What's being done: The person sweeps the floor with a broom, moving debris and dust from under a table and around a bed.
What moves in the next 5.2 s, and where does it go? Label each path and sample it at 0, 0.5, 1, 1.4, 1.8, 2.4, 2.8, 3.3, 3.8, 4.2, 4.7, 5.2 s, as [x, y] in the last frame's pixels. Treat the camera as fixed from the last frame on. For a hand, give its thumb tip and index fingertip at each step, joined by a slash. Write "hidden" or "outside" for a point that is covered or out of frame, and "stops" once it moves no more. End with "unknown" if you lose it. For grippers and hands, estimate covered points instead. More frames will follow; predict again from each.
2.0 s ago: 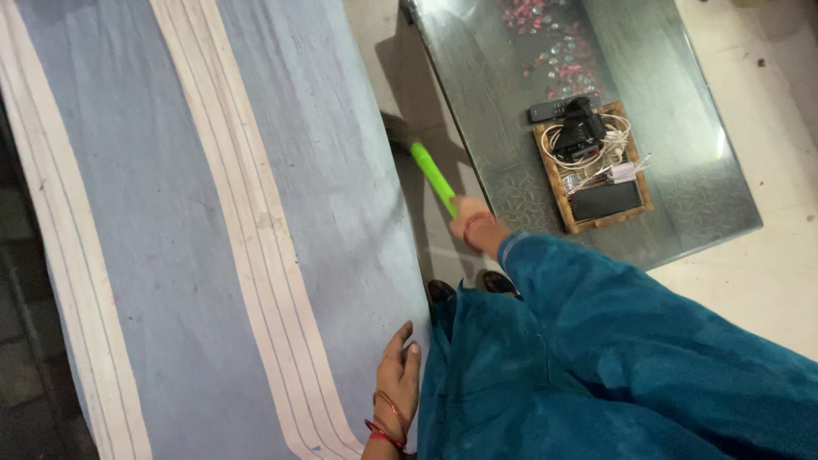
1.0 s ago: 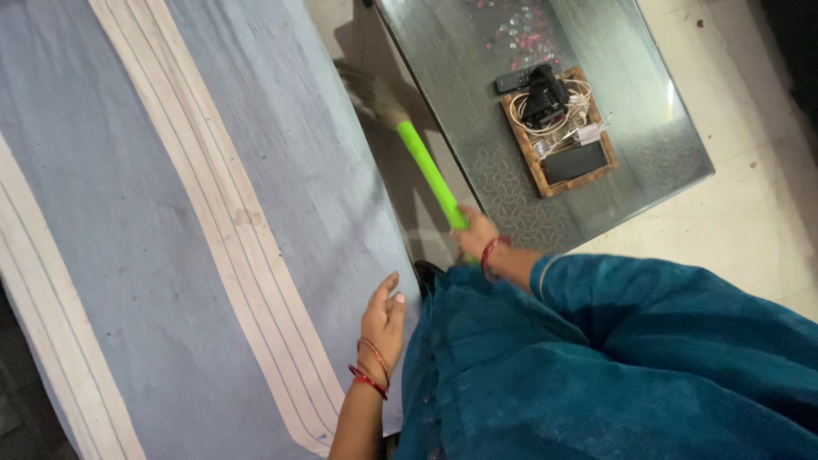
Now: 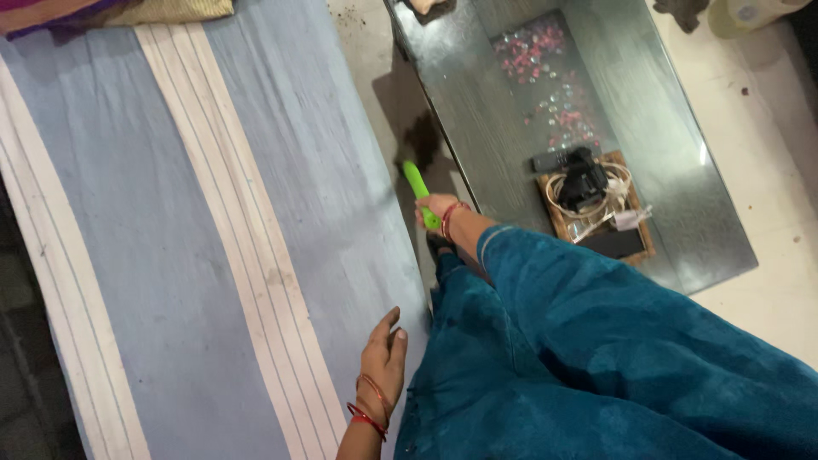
grass broom with green handle: [414, 178] [406, 104] [424, 200] [404, 152] [392, 102] [375, 49] [379, 57] outside outside outside outside outside
left hand: [400, 330]/[395, 308] [388, 256]/[384, 237] [383, 256]/[379, 234] [357, 214]/[353, 198] [348, 115]/[346, 109] [340, 98]/[340, 89] [323, 78]/[323, 68] [302, 11]/[304, 16] outside outside outside outside
right hand: [414, 201]/[418, 203] [440, 176]/[442, 153] [457, 236]/[451, 219] [431, 192]/[426, 182] [414, 147]/[415, 132] [406, 100]/[407, 82] [400, 100]/[402, 87] [361, 41]/[370, 36] [367, 42]/[374, 35] outside [366, 17]/[375, 14] [363, 25]/[371, 5]

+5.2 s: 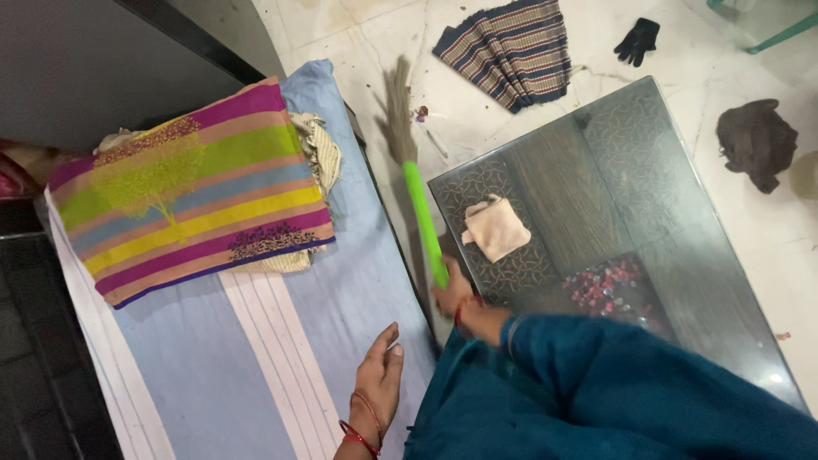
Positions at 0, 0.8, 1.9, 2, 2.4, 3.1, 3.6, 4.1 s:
grass broom with green handle: [413, 181] [412, 139] [420, 119] [425, 134] [429, 241] [486, 384] outside outside
left hand: [397, 346]/[394, 327] [395, 345]/[391, 328] [391, 344]/[387, 326] [397, 348]/[393, 328] [422, 398]/[421, 368] outside/[477, 443] outside outside
right hand: [436, 287]/[443, 260] [403, 212]/[413, 193] [432, 186]/[440, 168] [430, 204]/[443, 182] [448, 306]/[459, 274] [501, 419]/[499, 415] outside outside

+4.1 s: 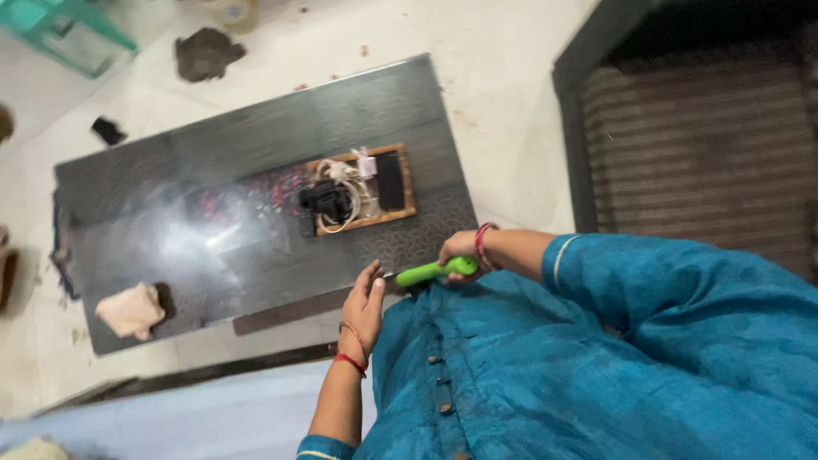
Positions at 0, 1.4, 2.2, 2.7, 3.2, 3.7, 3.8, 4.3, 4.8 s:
grass broom with green handle: [417, 275] [561, 222] [517, 201] [544, 144] [616, 156] [560, 250] [548, 246] [575, 191] [615, 195]
left hand: [378, 280]/[376, 263] [532, 249]/[523, 234] [513, 242]/[507, 228] [510, 241]/[502, 227] [576, 254]/[558, 240] [604, 284]/[581, 272] [604, 291]/[582, 278] [606, 276]/[584, 263] [608, 270]/[585, 258]
right hand: [439, 264]/[440, 271] [652, 258]/[620, 238] [590, 234]/[564, 219] [618, 203]/[605, 178] [740, 145]/[694, 133] [630, 249]/[602, 245] [612, 257]/[587, 250] [641, 223]/[621, 204] [691, 174]/[671, 177]

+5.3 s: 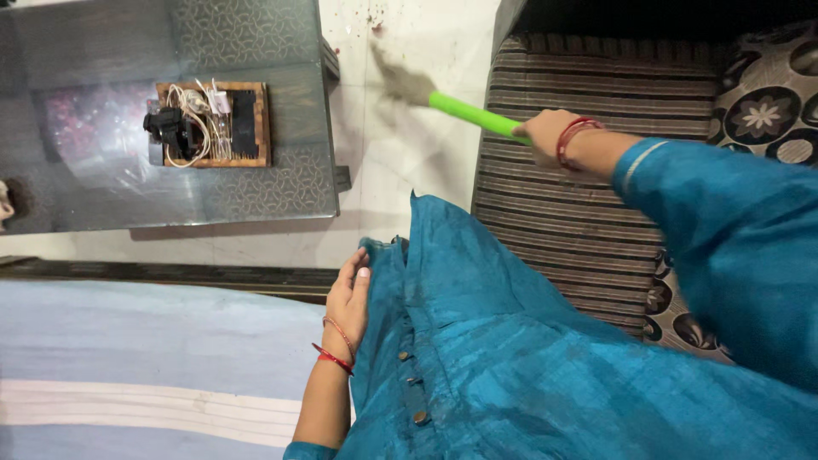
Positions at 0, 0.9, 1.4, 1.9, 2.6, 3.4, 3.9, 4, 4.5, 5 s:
grass broom with green handle: [447, 103] [411, 79] [429, 203] [392, 146] [389, 49] outside outside outside outside outside
left hand: [363, 269]/[361, 249] [326, 240]/[332, 222] [293, 222]/[305, 205] [277, 225]/[288, 208] [277, 186]/[288, 170] [303, 106]/[307, 100] [330, 44]/[333, 37] [337, 38]/[340, 31] [310, 15]/[315, 10] outside
right hand: [540, 149]/[513, 134] [466, 163]/[463, 144] [433, 236]/[432, 238] [379, 175]/[382, 177] [408, 167]/[427, 139] [377, 50]/[380, 40] [434, 45]/[443, 17] [441, 50]/[454, 27] [433, 28]/[435, 28] outside

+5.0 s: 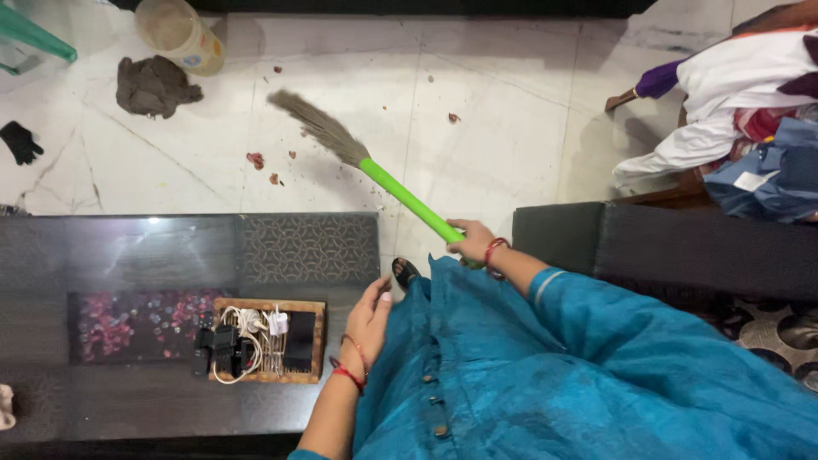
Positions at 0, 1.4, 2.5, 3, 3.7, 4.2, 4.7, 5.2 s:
grass broom with green handle: [372, 170] [328, 112] [461, 198] [444, 257] [401, 123] [478, 140] [471, 174] [436, 110]
left hand: [386, 295]/[386, 277] [393, 247]/[383, 238] [486, 287]/[466, 280] [532, 310]/[510, 307] [507, 200]/[484, 203] [550, 187]/[527, 192] [602, 180]/[574, 187] [614, 152]/[586, 160]
right hand: [451, 249]/[448, 219] [408, 127]/[396, 112] [489, 91]/[459, 113] [473, 209]/[461, 215] [450, 58]/[426, 64] [487, 34]/[466, 64] [484, 107]/[471, 120] [472, 26]/[447, 40]

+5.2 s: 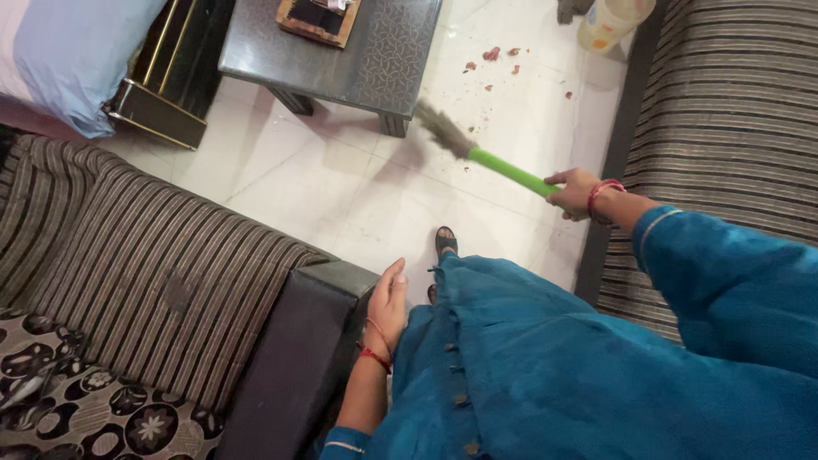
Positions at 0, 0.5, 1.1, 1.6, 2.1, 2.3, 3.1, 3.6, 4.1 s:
grass broom with green handle: [486, 158] [448, 253] [523, 104] [535, 117] [551, 101] [555, 38] [581, 106] [578, 6] [531, 31]
left hand: [400, 276]/[401, 261] [411, 262]/[410, 250] [469, 189]/[464, 180] [507, 139]/[501, 134] [511, 134]/[503, 132] [511, 140]/[502, 136] [517, 129]/[511, 125] [495, 142]/[489, 141] [500, 110]/[497, 105]
right hand: [550, 201]/[545, 184] [513, 252]/[497, 245] [565, 127]/[564, 128] [636, 145]/[617, 132] [620, 107]/[606, 107] [600, 77]/[596, 76] [659, 105]/[638, 106] [613, 61]/[607, 56] [582, 92]/[576, 82]

